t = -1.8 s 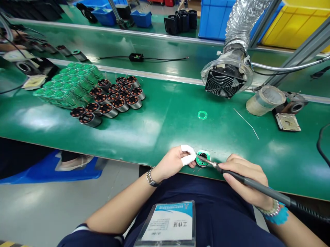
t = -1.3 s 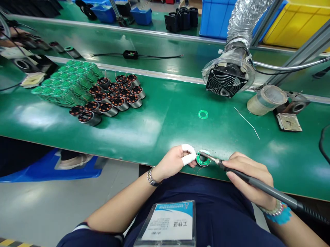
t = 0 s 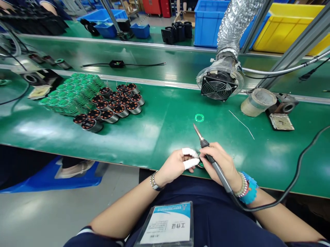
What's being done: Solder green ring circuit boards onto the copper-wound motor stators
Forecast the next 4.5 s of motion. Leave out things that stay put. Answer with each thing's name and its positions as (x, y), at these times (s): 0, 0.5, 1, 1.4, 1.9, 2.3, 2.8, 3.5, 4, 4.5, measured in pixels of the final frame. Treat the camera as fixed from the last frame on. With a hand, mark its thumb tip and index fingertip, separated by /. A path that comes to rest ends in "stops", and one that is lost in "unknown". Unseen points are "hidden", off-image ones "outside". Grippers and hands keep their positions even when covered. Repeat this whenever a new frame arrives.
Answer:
black soldering iron: (214, 163) (232, 174) (243, 182) (247, 181) (219, 164) (219, 168) (213, 172) (249, 190) (247, 189) (289, 127)
left hand: (203, 162)/(199, 161) (200, 162)/(197, 164) (198, 161)/(197, 163) (199, 161)/(196, 163) (192, 162)/(194, 160) (201, 168)/(199, 167) (200, 166)/(198, 166) (198, 164)/(196, 165) stops
right hand: (204, 158)/(198, 154) (216, 164)/(211, 159) (225, 177)/(217, 171) (226, 174)/(219, 167) (207, 166)/(203, 154) (206, 168)/(206, 155) (205, 166)/(199, 162) (229, 181)/(220, 175) (228, 182)/(219, 176) (270, 119)/(272, 111)

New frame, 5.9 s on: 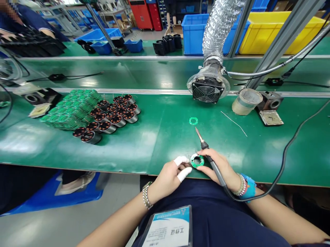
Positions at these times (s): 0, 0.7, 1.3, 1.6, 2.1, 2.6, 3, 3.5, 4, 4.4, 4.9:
left hand: (190, 168)/(190, 167) (188, 168)/(189, 164) (190, 165)/(189, 167) (190, 164)/(190, 163) (195, 164)/(191, 165) (185, 173)/(194, 164) (199, 169)/(193, 151) (189, 161)/(193, 157) (190, 161)/(194, 158) (194, 157)/(192, 162) (192, 157)/(193, 158)

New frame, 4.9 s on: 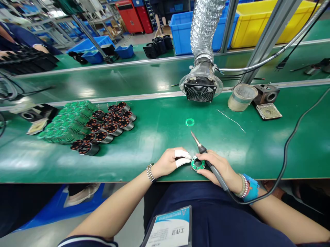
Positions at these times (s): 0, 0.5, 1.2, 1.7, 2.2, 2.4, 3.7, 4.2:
black soldering iron: (212, 167) (211, 169) (209, 170) (209, 170) (209, 170) (209, 170) (232, 147) (232, 132)
motor stator with green ring board: (198, 163) (198, 162) (193, 167) (193, 165) (195, 165) (195, 165) (181, 139) (175, 79)
left hand: (190, 161)/(191, 161) (190, 166)/(194, 163) (184, 172)/(190, 167) (188, 165)/(190, 170) (190, 166)/(188, 170) (193, 165)/(190, 170) (196, 152)/(192, 143) (180, 85)/(172, 81)
right hand: (200, 171)/(197, 159) (199, 170)/(196, 161) (197, 171)/(195, 161) (197, 171)/(194, 162) (197, 171)/(195, 162) (197, 171)/(195, 163) (217, 144)/(218, 133) (220, 135)/(221, 126)

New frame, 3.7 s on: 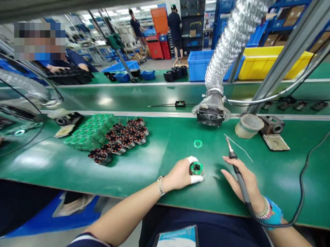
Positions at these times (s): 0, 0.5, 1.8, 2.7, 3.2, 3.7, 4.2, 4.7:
black soldering iron: (239, 177) (238, 161) (225, 189) (219, 188) (225, 199) (246, 198) (244, 198) (247, 199)
motor stator with green ring board: (196, 169) (188, 104) (164, 125) stops
green ring circuit board: (198, 143) (198, 143) (210, 180) stops
copper-wound motor stator: (140, 139) (140, 139) (146, 144) (191, 185) (193, 192) (192, 180) stops
left hand: (202, 176)/(199, 166) (191, 108)/(185, 103) (150, 147)/(148, 146) (193, 198)/(192, 176) (196, 202)/(198, 183) (194, 190)/(199, 174) stops
right hand: (224, 171)/(226, 161) (227, 161)/(228, 153) (216, 185)/(210, 176) (207, 183)/(204, 175) (215, 193)/(211, 187) (230, 193)/(226, 188) (228, 193)/(224, 188) (231, 192)/(226, 187)

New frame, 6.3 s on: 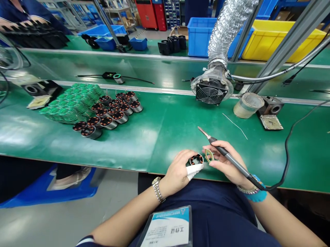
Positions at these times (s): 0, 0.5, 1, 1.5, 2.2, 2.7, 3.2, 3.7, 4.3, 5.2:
black soldering iron: (228, 156) (210, 163) (210, 157) (214, 158) (215, 160) (215, 159) (215, 159) (214, 158) (214, 158) (215, 165)
green ring circuit board: (209, 156) (199, 160) (197, 161) (197, 161) (196, 161) (197, 161) (197, 161) (198, 161) (198, 159) (201, 160)
left hand: (197, 170)/(202, 159) (195, 170)/(190, 148) (196, 168)/(196, 157) (197, 169)/(198, 161) (195, 160)/(193, 156) (196, 157)/(191, 159) (191, 160)/(193, 154) (185, 162)/(184, 152) (192, 157)/(191, 157) (198, 162)/(195, 164)
right hand: (210, 164)/(213, 145) (197, 167)/(196, 151) (196, 171)/(192, 151) (198, 170)/(197, 151) (199, 170)/(198, 152) (199, 170)/(197, 151) (200, 170)/(198, 152) (199, 169)/(198, 152) (198, 169)/(197, 150) (203, 165)/(199, 155)

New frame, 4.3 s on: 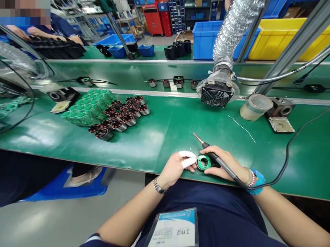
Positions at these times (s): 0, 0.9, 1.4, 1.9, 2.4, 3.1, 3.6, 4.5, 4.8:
black soldering iron: (220, 161) (221, 168) (219, 171) (247, 182) (246, 181) (221, 165) (222, 175) (248, 184) (251, 187)
left hand: (198, 160)/(197, 159) (204, 165)/(201, 167) (204, 168)/(201, 169) (203, 167)/(201, 170) (202, 166)/(200, 169) (199, 169)/(200, 167) (204, 171)/(202, 172) (204, 169)/(202, 170) (203, 169)/(201, 170)
right hand: (205, 172)/(203, 153) (209, 168)/(205, 158) (206, 169)/(204, 158) (228, 177)/(221, 171) (228, 177)/(221, 173) (209, 169)/(203, 159) (210, 171)/(205, 164) (229, 178)/(223, 167) (232, 182)/(223, 176)

